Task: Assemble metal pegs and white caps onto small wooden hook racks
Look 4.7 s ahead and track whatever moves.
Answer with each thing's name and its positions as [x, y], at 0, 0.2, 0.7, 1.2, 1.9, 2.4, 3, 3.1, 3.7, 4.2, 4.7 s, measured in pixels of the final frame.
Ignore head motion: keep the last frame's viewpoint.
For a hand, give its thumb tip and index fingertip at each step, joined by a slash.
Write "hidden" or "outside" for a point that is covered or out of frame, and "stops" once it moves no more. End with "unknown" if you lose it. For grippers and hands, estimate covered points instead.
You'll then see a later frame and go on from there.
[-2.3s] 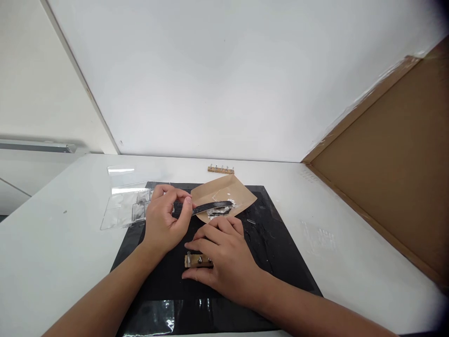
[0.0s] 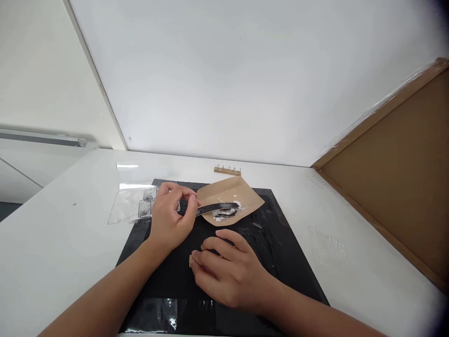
clear artificial nail tip: [257, 226] [257, 226] [257, 226] [257, 226] [258, 224] [259, 219] [268, 210] [269, 206] [240, 216] [236, 218] [267, 185]
left hand: [191, 195]/[197, 201] [190, 194]/[196, 200] [189, 190]/[200, 193] [199, 204]/[207, 186] [202, 208]/[205, 207] [204, 205]/[206, 203] [208, 209]/[211, 205] [210, 210]/[213, 205] [236, 223]/[237, 214] [232, 220]/[235, 223] [228, 192]/[228, 191]
right hand: [198, 259]/[200, 273] [199, 258]/[206, 275] [219, 229]/[225, 232] [283, 183]/[272, 171] [261, 226]/[262, 222] [259, 220]/[260, 222] [270, 213]/[265, 212] [272, 210]/[265, 208] [241, 213]/[243, 209] [238, 218]/[239, 214] [270, 186]/[268, 184]

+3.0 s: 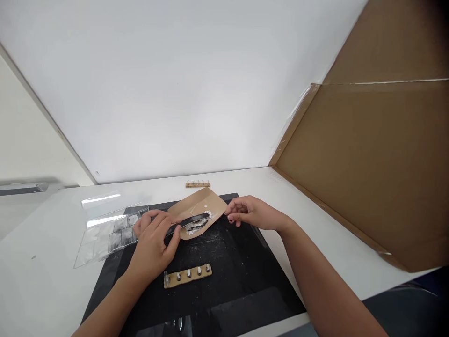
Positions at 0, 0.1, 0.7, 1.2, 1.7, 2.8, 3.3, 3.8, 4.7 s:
black curved nail file: [185, 222] [185, 222] [185, 222] [185, 222] [185, 222] [190, 219] [190, 219] [187, 209] [192, 212]
clear artificial nail tip: [227, 214] [226, 211] [200, 226] [197, 229] [221, 194] [223, 194] [214, 209] [209, 212] [199, 205]
left hand: [177, 226]/[180, 222] [178, 227]/[181, 222] [198, 233]/[199, 225] [195, 232]/[197, 233] [189, 207]/[192, 206] [195, 211]/[184, 218] [190, 224]/[186, 222] [184, 212]/[182, 217] [187, 215]/[182, 219]
right hand: [228, 217]/[227, 217] [227, 214]/[226, 213] [198, 223]/[204, 220] [197, 229]/[202, 224] [221, 195]/[224, 192] [226, 196]/[221, 193] [215, 207]/[218, 214] [210, 211]/[215, 217] [202, 207]/[203, 211]

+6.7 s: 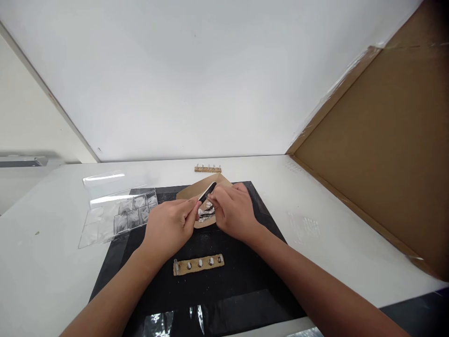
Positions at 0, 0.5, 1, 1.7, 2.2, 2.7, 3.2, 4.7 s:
clear artificial nail tip: [208, 197] [209, 198] [214, 192] [216, 194] [215, 196] [219, 194] [220, 198] [217, 198]
left hand: [199, 204]/[195, 218] [199, 205]/[195, 216] [198, 204]/[197, 207] [201, 203]/[198, 200] [203, 207]/[200, 199] [201, 205]/[198, 193] [194, 200]/[195, 192] [207, 208]/[216, 202]
right hand: [215, 193]/[218, 203] [213, 195]/[218, 206] [217, 195]/[217, 203] [218, 195]/[220, 195] [217, 197]/[220, 194] [222, 195]/[221, 193] [221, 196]/[221, 196] [221, 196]/[219, 200]

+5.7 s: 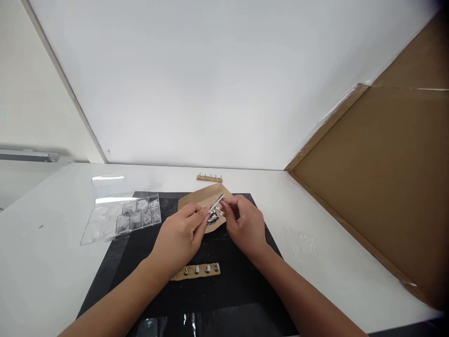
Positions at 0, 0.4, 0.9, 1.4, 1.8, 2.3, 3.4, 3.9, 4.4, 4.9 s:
black curved nail file: [210, 210] [211, 209] [209, 208] [210, 206] [205, 202] [201, 209] [184, 221] stops
clear artificial nail tip: [221, 201] [220, 202] [218, 201] [221, 196] [217, 203] [218, 208] [219, 222] [212, 220] [189, 265] [186, 267]
left hand: [208, 216]/[214, 213] [207, 216]/[213, 213] [205, 215]/[212, 213] [206, 214]/[212, 212] [201, 210]/[204, 200] [200, 208]/[203, 199] [219, 221]/[218, 216] [210, 211]/[208, 213] [180, 191]/[188, 200] [181, 194]/[190, 200]
right hand: [223, 203]/[222, 205] [222, 203]/[223, 210] [219, 203]/[221, 212] [221, 200]/[223, 210] [219, 201]/[222, 209] [219, 208]/[225, 213] [212, 223]/[227, 224] [206, 237]/[214, 226] [183, 288]/[187, 262] [180, 291]/[184, 264]

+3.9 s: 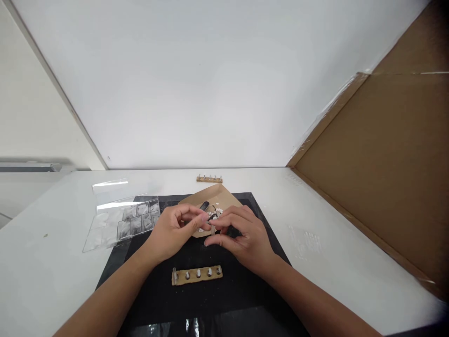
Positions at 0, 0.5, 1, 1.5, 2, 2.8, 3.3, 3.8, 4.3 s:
clear artificial nail tip: [210, 223] [189, 269] [187, 272] [187, 273] stops
left hand: [207, 213]/[207, 215] [176, 195]/[186, 203] [177, 198]/[188, 203] [178, 199]/[188, 202] [179, 200]/[186, 200] [178, 201]/[180, 196] [177, 202]/[178, 195] stops
right hand: [204, 241]/[213, 228] [184, 294]/[187, 267] [181, 296]/[184, 268] [180, 299]/[186, 268] [180, 300]/[186, 265] [187, 277]/[199, 282] [188, 276]/[197, 285] [185, 278]/[196, 281] [183, 287]/[197, 283]

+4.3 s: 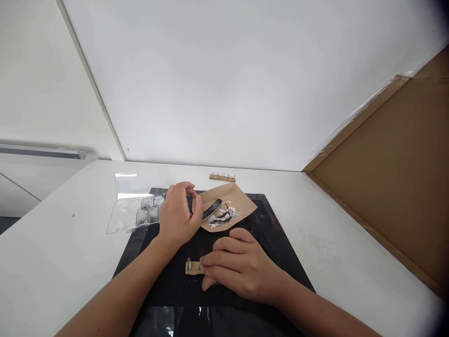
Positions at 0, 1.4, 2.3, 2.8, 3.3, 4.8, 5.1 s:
left hand: [196, 196]/[194, 188] [199, 198]/[199, 196] [217, 209]/[227, 192] [221, 213]/[229, 192] [188, 199]/[209, 175] [165, 212]/[171, 210] [167, 213]/[170, 212]
right hand: [200, 275]/[212, 273] [235, 195]/[227, 193] [240, 199]/[228, 180] [268, 197]/[227, 189] [232, 201]/[232, 207] [243, 198]/[237, 182] [241, 200]/[235, 186]

